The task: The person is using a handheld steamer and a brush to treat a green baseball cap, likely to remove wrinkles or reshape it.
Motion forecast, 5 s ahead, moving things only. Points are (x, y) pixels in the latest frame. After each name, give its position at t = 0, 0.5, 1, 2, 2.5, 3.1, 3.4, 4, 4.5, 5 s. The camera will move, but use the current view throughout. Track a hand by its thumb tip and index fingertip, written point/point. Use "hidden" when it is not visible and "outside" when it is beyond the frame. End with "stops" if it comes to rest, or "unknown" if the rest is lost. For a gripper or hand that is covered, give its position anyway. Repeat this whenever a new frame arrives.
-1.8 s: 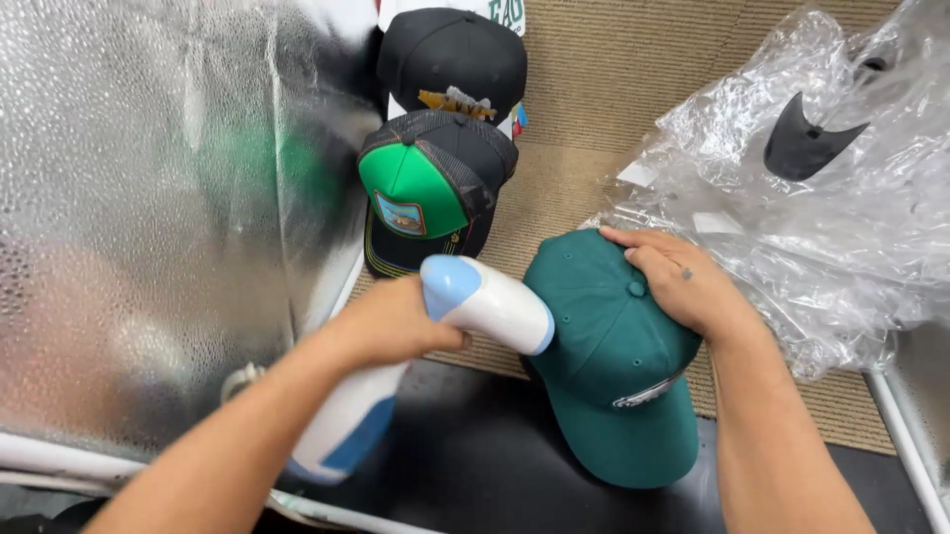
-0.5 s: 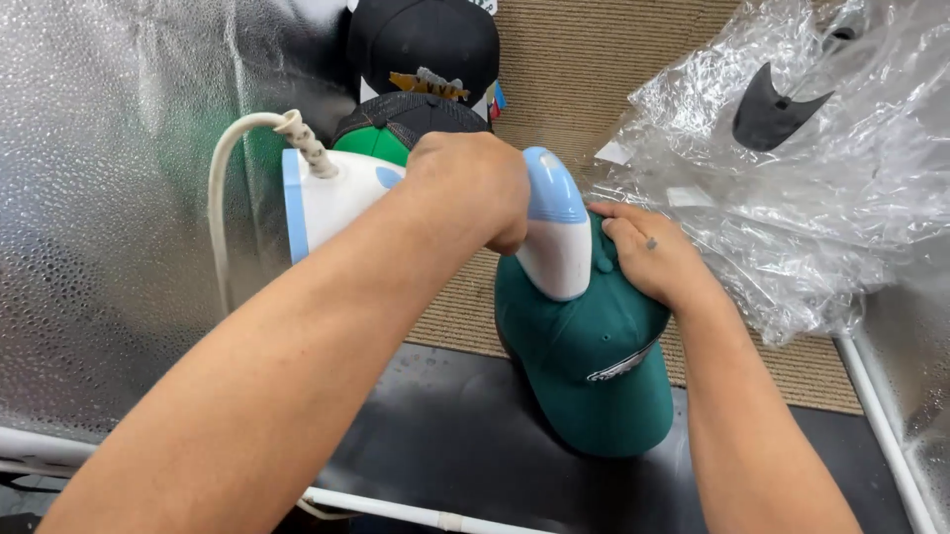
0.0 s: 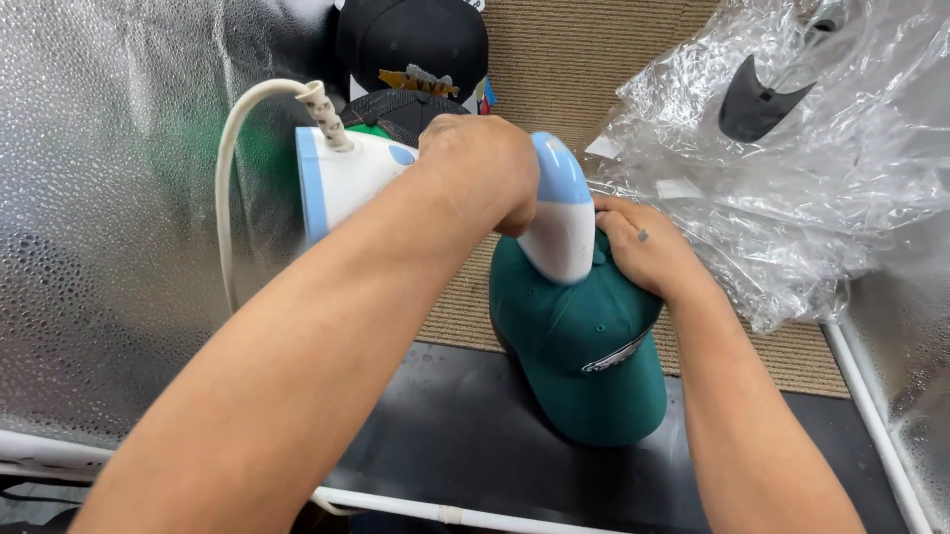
white and blue handheld steamer: (442, 193) (447, 178) (434, 182) (458, 417) (413, 299) (484, 269) (502, 353) (448, 312) (393, 301) (494, 270)
dark green baseball cap with eagle logo: (580, 320) (581, 323) (583, 321) (583, 317) (580, 316) (588, 322) (591, 317) (548, 310) (555, 317) (566, 321)
left hand: (494, 209)/(489, 185) (490, 198)/(490, 198) (479, 202)/(468, 175) (491, 377)/(482, 389) (462, 276)/(443, 268) (523, 246)/(463, 213) (533, 309)/(507, 305) (487, 284)/(451, 260) (459, 310)/(457, 267) (581, 303)/(594, 276)
right hand: (602, 212)/(579, 203) (611, 212)/(579, 202) (608, 211)/(588, 199) (610, 212)/(583, 202) (607, 210)/(586, 200) (652, 232)/(628, 230) (670, 241)/(644, 249) (646, 267)/(647, 272) (567, 191)/(545, 190) (576, 197)/(554, 188)

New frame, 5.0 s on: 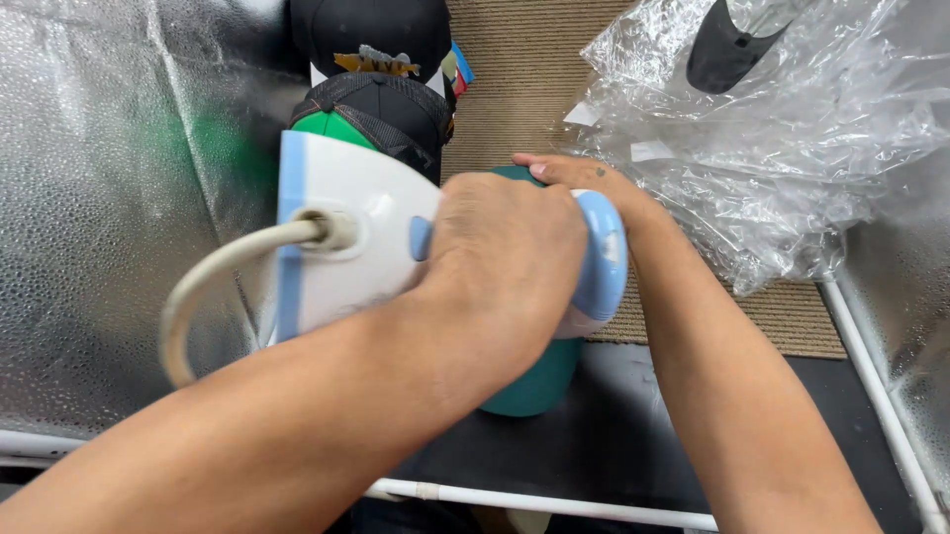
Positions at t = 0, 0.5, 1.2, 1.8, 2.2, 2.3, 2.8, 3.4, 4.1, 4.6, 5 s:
white and blue handheld steamer: (438, 245) (406, 254) (423, 272) (446, 428) (460, 419) (468, 431) (408, 383) (432, 240) (458, 159) (465, 141) (419, 139)
dark green baseball cap with eagle logo: (534, 294) (525, 298) (528, 293) (523, 284) (525, 281) (526, 284) (524, 285) (524, 288) (516, 292) (523, 291) (513, 296)
left hand: (526, 271)/(543, 243) (496, 247)/(509, 242) (491, 249)/(501, 239) (469, 381)/(452, 353) (455, 360)/(467, 380) (469, 369)/(479, 386) (435, 327)/(421, 339) (506, 207)/(506, 209) (509, 168)/(502, 163) (535, 174)/(526, 150) (498, 170)/(488, 159)
right hand: (531, 166)/(514, 158) (535, 172)/(513, 166) (537, 176)/(516, 167) (530, 169)/(510, 161) (532, 168)/(509, 161) (532, 168)/(509, 162) (526, 170)/(509, 159) (535, 159)/(518, 152) (571, 230)/(609, 181) (541, 259)/(600, 211) (540, 260)/(602, 211)

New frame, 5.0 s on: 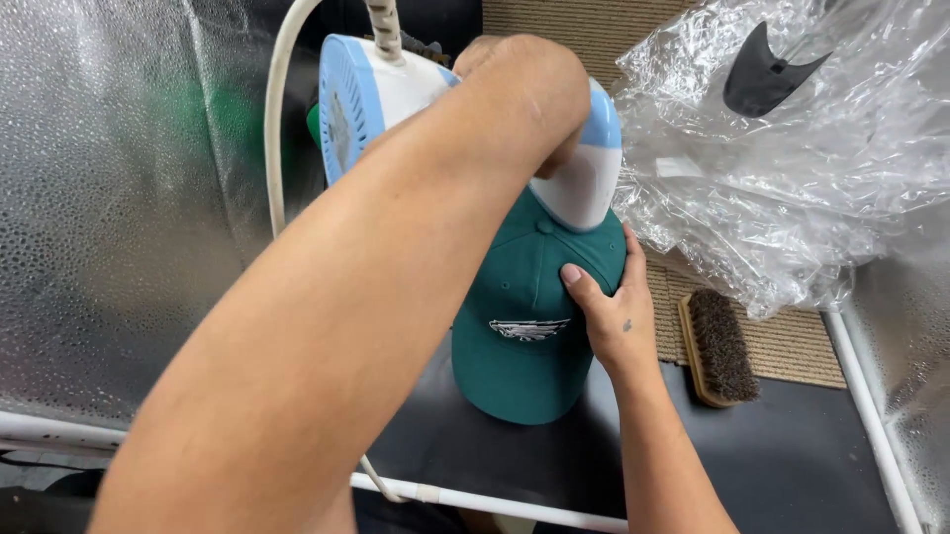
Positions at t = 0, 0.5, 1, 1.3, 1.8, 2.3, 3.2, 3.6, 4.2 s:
white and blue handheld steamer: (463, 131) (428, 135) (380, 166) (379, 191) (299, 202) (302, 206) (290, 206) stops
dark green baseball cap with eagle logo: (536, 300) (535, 299) (534, 289) (540, 291) (539, 292) (541, 294) (550, 292) (544, 313) (545, 320)
wooden bristle brush: (718, 349) (718, 349) (718, 349) (718, 349) (718, 349) (718, 349) (749, 366) (626, 254) (479, 249)
left hand: (539, 171)/(526, 159) (475, 155)/(473, 164) (431, 182)/(412, 159) (416, 167)/(372, 151) (329, 204)/(294, 205) (337, 206)/(278, 203) (478, 361)/(452, 340) (476, 386)/(463, 360) (478, 393)/(463, 368)
right hand: (572, 267)/(631, 222) (574, 267)/(626, 221) (559, 247)/(623, 212) (557, 249)/(617, 211) (557, 252)/(618, 209) (592, 288)/(628, 247) (797, 341)/(793, 318) (617, 286)/(632, 210) (504, 280)/(481, 236)

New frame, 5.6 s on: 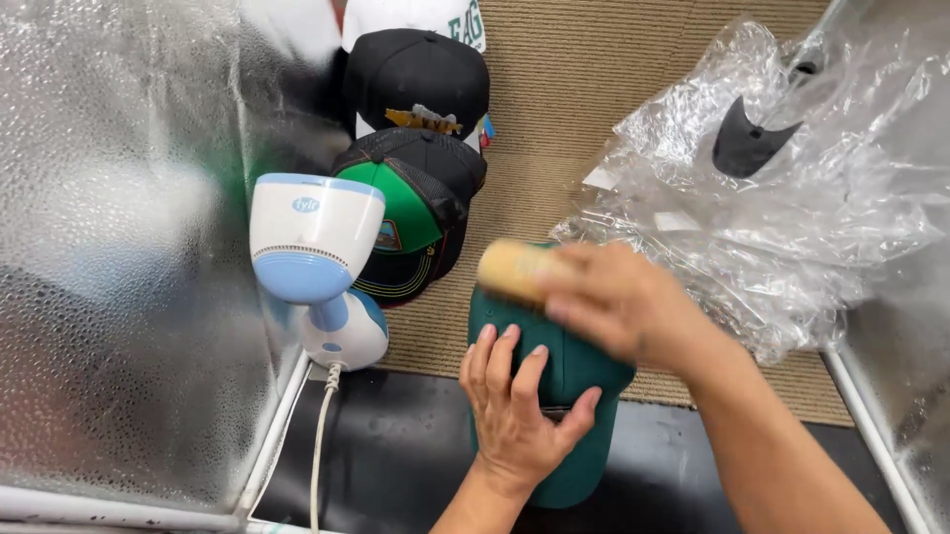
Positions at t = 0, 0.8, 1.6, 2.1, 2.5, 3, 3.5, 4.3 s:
wooden bristle brush: (542, 277) (558, 257) (641, 380) (673, 357) (637, 365) (577, 282) (534, 230) (442, 276)
left hand: (594, 387)/(540, 346) (593, 387)/(541, 344) (501, 262)/(511, 240) (504, 265)/(515, 241) (502, 263)/(514, 241) (557, 288)/(542, 252) (541, 227)/(524, 242) (444, 268)/(432, 268)
right hand: (565, 291)/(550, 266) (572, 255)/(558, 240) (649, 341)/(642, 325) (662, 356)/(662, 323) (634, 320)/(623, 322) (595, 302)/(630, 273) (529, 387)/(535, 366) (541, 378)/(542, 361)

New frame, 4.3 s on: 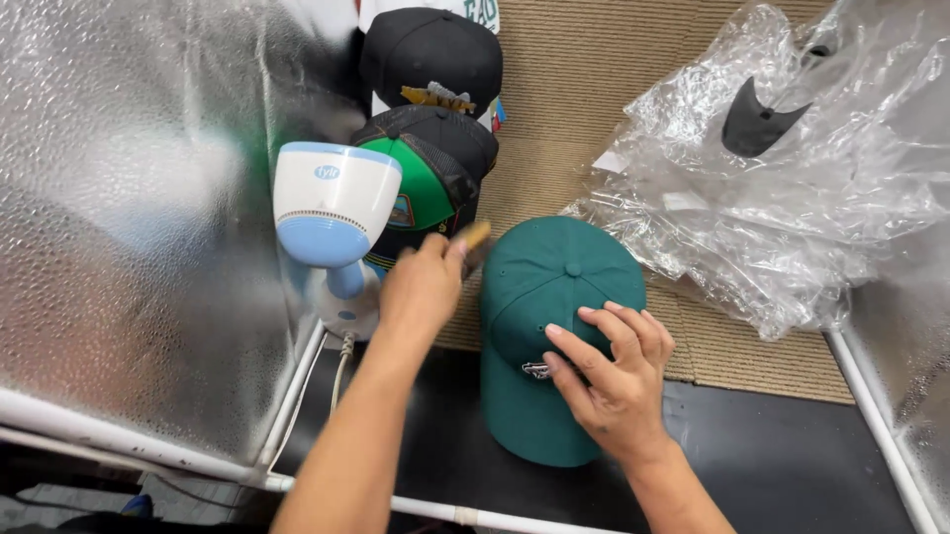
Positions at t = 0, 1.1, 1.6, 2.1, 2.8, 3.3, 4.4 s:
dark green baseball cap with eagle logo: (560, 337) (563, 344) (559, 348) (558, 349) (558, 337) (562, 363) (557, 333)
wooden bristle brush: (457, 252) (543, 250) (569, 211) (527, 194) (457, 317) (488, 346) (600, 258)
left hand: (458, 247)/(446, 249) (534, 252)/(521, 238) (577, 198)/(566, 197) (542, 210)/(526, 204) (457, 320)/(449, 315) (480, 388)/(460, 344) (513, 414)/(496, 388)
right hand: (553, 351)/(554, 333) (610, 231)/(594, 235) (607, 291)/(616, 272) (620, 292)/(610, 291) (573, 231)/(567, 220) (559, 341)/(558, 302) (614, 281)/(610, 258)

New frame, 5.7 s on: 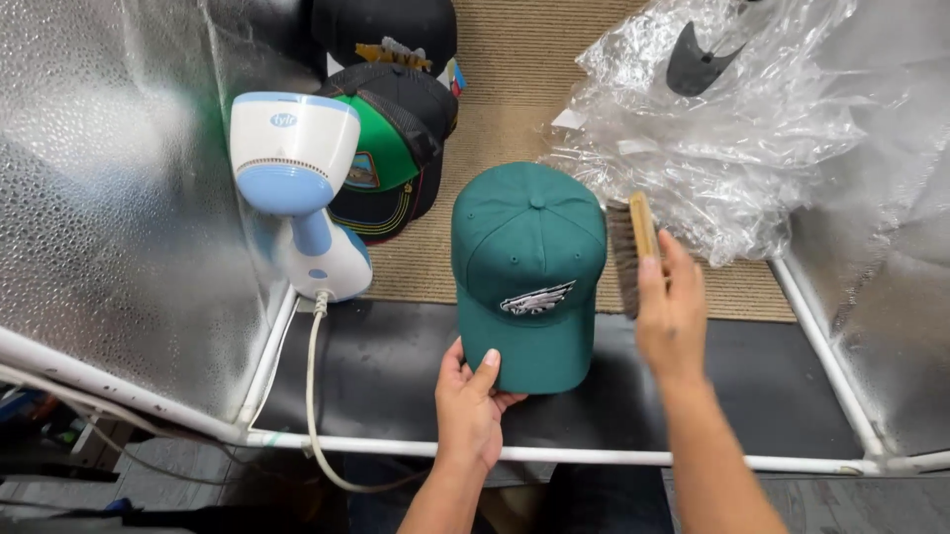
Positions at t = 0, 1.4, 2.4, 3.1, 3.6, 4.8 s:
wooden bristle brush: (635, 255) (537, 356) (705, 318) (742, 340) (742, 340) hidden
left hand: (490, 355)/(472, 335) (483, 365)/(480, 344) (480, 364)/(480, 346) (444, 298)/(427, 290) (479, 242)/(440, 254) (496, 184)/(468, 206)
right hand: (643, 272)/(655, 239) (570, 371)/(567, 339) (737, 317)/(725, 337) (653, 267)/(658, 260) (591, 224)/(598, 232) (567, 202)/(565, 206)

